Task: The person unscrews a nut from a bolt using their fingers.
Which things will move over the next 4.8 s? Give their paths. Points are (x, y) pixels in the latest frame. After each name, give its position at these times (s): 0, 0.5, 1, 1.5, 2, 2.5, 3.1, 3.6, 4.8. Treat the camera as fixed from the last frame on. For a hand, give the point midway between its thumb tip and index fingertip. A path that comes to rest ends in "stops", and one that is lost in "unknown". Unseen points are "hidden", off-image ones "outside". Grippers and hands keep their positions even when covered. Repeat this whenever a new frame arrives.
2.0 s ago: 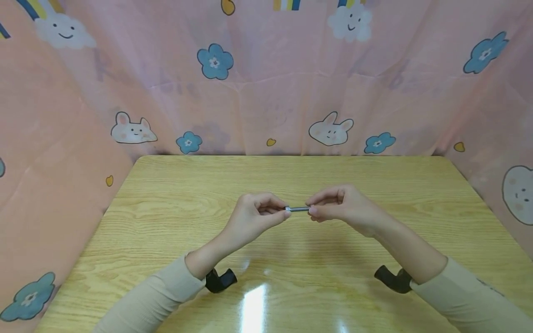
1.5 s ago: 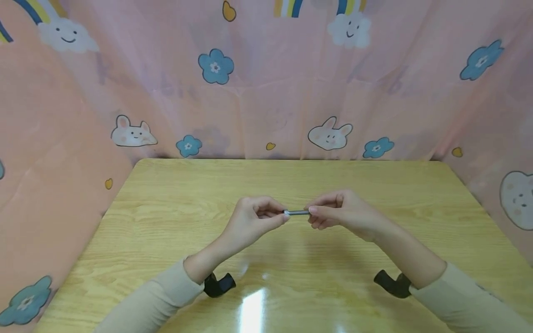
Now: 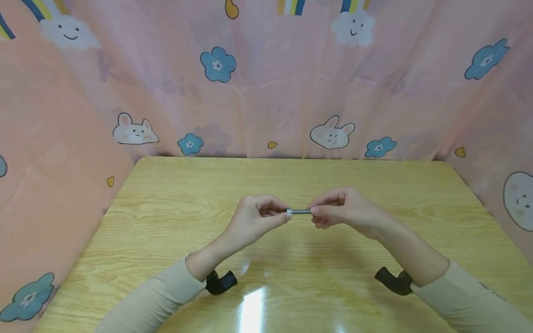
silver metal bolt: (300, 212) (299, 211) (299, 211) (299, 210) (297, 208) (294, 206) (287, 201) (288, 206) (285, 217)
left hand: (298, 214) (297, 215) (296, 214) (296, 214) (294, 211) (292, 209) (286, 203) (287, 207) (286, 217)

